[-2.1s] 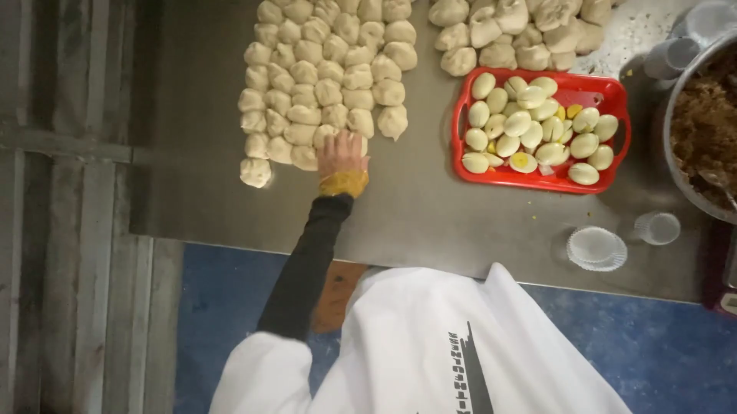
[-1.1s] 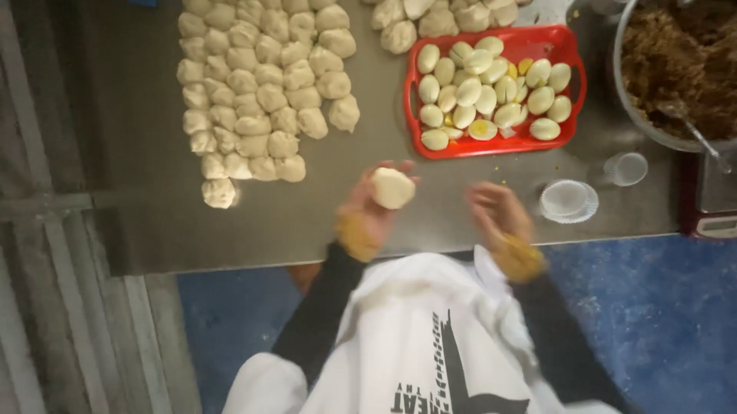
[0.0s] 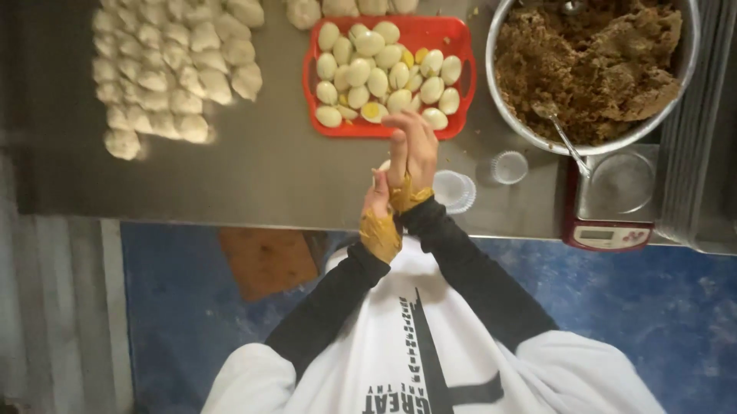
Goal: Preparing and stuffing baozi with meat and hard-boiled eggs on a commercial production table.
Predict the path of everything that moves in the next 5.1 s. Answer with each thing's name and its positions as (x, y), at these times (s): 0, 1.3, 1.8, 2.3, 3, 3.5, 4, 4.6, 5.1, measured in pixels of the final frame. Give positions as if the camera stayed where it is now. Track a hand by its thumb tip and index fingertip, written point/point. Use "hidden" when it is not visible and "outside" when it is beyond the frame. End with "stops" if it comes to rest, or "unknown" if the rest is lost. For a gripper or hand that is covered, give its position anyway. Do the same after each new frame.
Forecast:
white dough ball (baozi): (383, 171) (379, 180) (388, 185) (378, 188) (387, 191) (443, 184) (438, 192) (420, 181) (403, 177)
left hand: (372, 173)/(402, 162) (361, 169)/(384, 166) (373, 170)/(395, 168) (360, 171)/(385, 167) (377, 188)/(387, 179) (438, 191)/(443, 176) (422, 185)/(428, 175) (407, 188)/(413, 173) (395, 183)/(399, 166)
right hand: (393, 132)/(389, 120) (394, 130)/(399, 120) (405, 134)/(414, 122) (391, 182)/(387, 162) (421, 186)/(427, 165) (453, 175)/(450, 167) (583, 174)/(588, 158) (577, 92)/(575, 58) (551, 87)/(553, 61)

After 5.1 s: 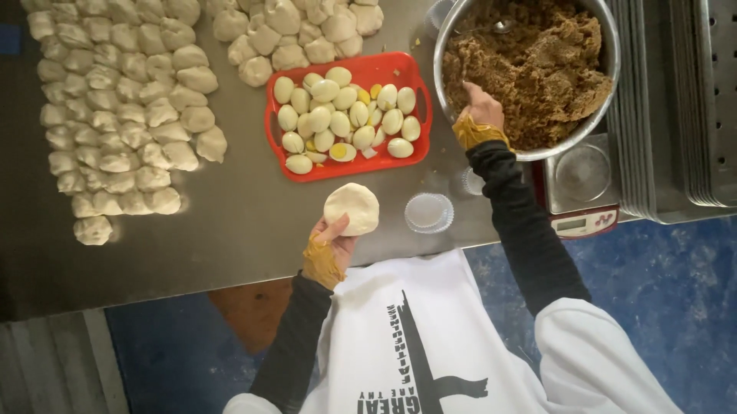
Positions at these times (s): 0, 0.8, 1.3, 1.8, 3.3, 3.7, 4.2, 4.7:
white dough ball (baozi): (351, 209) (422, 140) (478, 89) (465, 93) (397, 187) (337, 222) (313, 226) (312, 223)
metal spoon: hidden (507, 106) (508, 99) hidden (500, 142) stops
scoop of brown meat filling: hidden (497, 68) (482, 95) (466, 91) (397, 187) (336, 223) (311, 224) (311, 222)
left hand: (344, 217)/(346, 199) (400, 135)/(413, 124) (465, 77)/(477, 74) (467, 94)/(462, 80) (394, 195)/(392, 173) (344, 232)/(331, 202) (309, 241)/(299, 209) (304, 223)/(307, 196)
right hand: (471, 102)/(467, 79) (520, 129)/(514, 100) (530, 139)/(523, 104) (552, 152)/(544, 115) (429, 188)/(420, 173) (359, 222)/(354, 201) (337, 224)/(336, 206) (343, 219)/(339, 206)

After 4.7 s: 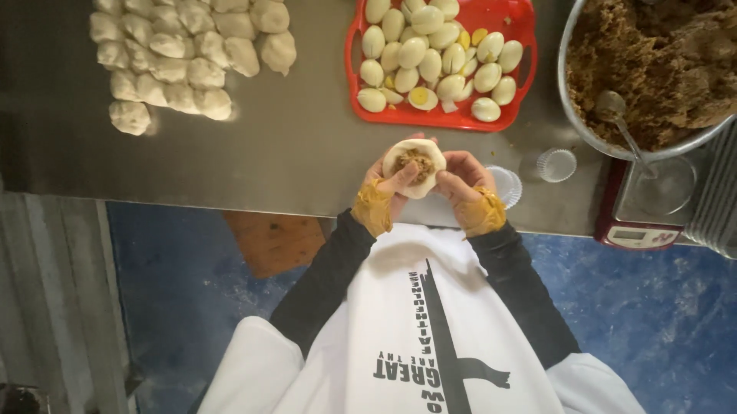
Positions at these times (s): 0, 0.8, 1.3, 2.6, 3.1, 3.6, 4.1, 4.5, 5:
white dough ball (baozi): (413, 168) (410, 174) (391, 173) (390, 156) (406, 148) (409, 148) (412, 145) stops
scoop of brown meat filling: (413, 167) (411, 175) (391, 173) (389, 155) (407, 153) (410, 152) (411, 152) (413, 149) (410, 146)
cut piece of hard-boiled egg: (423, 98) (423, 98) (423, 98) (428, 86) (421, 114) (414, 143) stops
left hand: (414, 165)/(421, 137) (413, 171)/(413, 151) (379, 163)/(390, 147) (370, 139)/(390, 134) (400, 137)/(413, 122) (410, 145)/(416, 124) (402, 132)/(416, 115) (409, 131)/(417, 115) (403, 131)/(415, 111)
right hand: (445, 173)/(442, 158) (441, 173)/(438, 159) (436, 104)/(441, 84) (430, 89)/(428, 76) (417, 141)/(411, 133) (430, 128)/(425, 115) (425, 140)/(422, 133) (442, 122)/(441, 109) (451, 132)/(441, 109)

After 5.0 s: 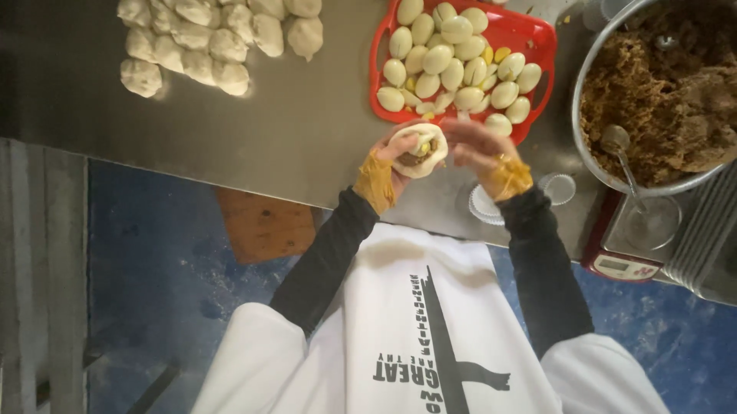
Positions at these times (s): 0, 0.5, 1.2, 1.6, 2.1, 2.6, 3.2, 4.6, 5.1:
white dough ball (baozi): (418, 149) (425, 162) (424, 170) (425, 172) (431, 149) (416, 157) (413, 156) (415, 158) (434, 151)
scoop of brown meat filling: (415, 155) (424, 164) (424, 171) (422, 178) (430, 152) (420, 154) (408, 157) hidden hidden
left hand: (411, 139)/(425, 122) (427, 156)/(432, 134) (428, 166)/(437, 149) (425, 172)/(438, 156) (424, 151)/(429, 128) (417, 151)/(419, 129) (389, 126)/(426, 134) (393, 117)/(425, 146) (402, 118)/(432, 129)
right hand: (455, 148)/(449, 125) (450, 164)/(454, 150) (442, 171)/(447, 158) (433, 173)/(438, 154) (450, 159)/(455, 147) (430, 172)/(443, 159) (422, 168)/(433, 152) (425, 168)/(432, 157) (450, 159)/(457, 150)

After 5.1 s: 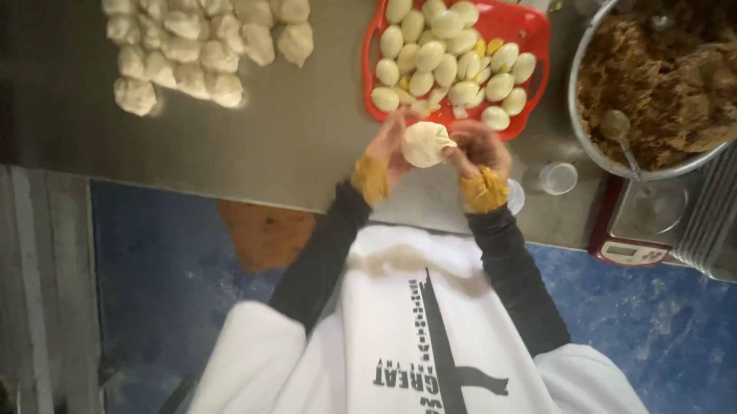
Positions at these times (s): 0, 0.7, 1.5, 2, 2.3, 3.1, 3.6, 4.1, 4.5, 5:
white dough ball (baozi): (426, 144) (426, 167) (487, 221) (504, 224) (508, 214) (416, 150) (423, 166) (503, 232) (498, 186) (459, 162)
white paper liner: hidden hidden hidden (488, 139) (431, 137) (412, 153) stops
white paper liner: hidden hidden hidden hidden hidden hidden hidden (505, 183) (462, 155) (451, 157)
left hand: (391, 112)/(423, 121) (413, 129)/(440, 154) (454, 184)/(458, 175) (464, 148)/(465, 134) (414, 142)/(412, 129) (391, 161)/(389, 148) (369, 129)/(382, 126) (499, 180)/(489, 170) (456, 173)/(445, 157) (429, 162)/(420, 151)
right hand: (443, 150)/(450, 140) (432, 172)/(449, 164) (508, 222)/(491, 209) (525, 227)/(513, 213) (528, 219)/(518, 203) (419, 161)/(422, 139) (441, 167)/(436, 157) (523, 238)/(510, 224) (514, 193)/(511, 181) (464, 167)/(471, 154)

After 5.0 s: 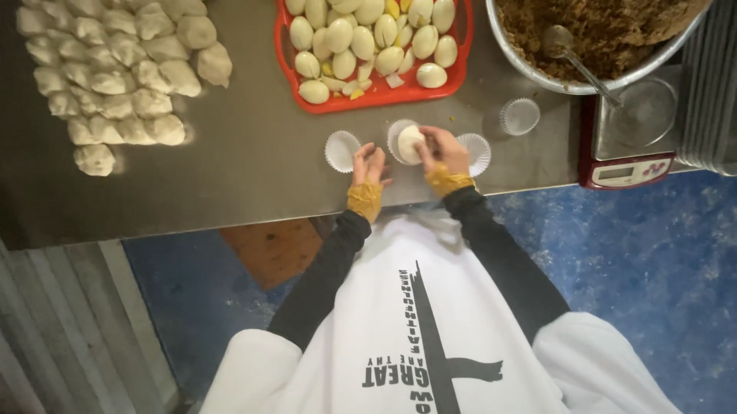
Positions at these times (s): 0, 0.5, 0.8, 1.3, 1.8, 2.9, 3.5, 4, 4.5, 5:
white dough ball (baozi): (412, 144) (469, 160) (509, 157) (607, 156) (689, 179) outside outside hidden hidden hidden
white paper liner: (404, 141) (465, 159) (504, 155) (605, 157) (688, 180) outside outside hidden hidden hidden
stack of white paper liners: (472, 154) (472, 154) (472, 154) (472, 154) (472, 154) (472, 154) (472, 154) (454, 153) (437, 149) (429, 146)
left hand: (381, 154)/(375, 145) (436, 137)/(464, 141) (478, 132)/(497, 137) (560, 127)/(595, 139) (642, 136)/(678, 151) outside (502, 132)/(507, 124) (441, 150)/(443, 144) (425, 149)/(428, 134) (358, 145)/(361, 135)
right hand: (419, 148)/(423, 132) (486, 164)/(488, 148) (533, 163)/(533, 146) (597, 180)/(644, 140) (694, 213)/outside outside outside (461, 164)/(464, 148) (442, 169)/(446, 132) (431, 155)/(432, 142)

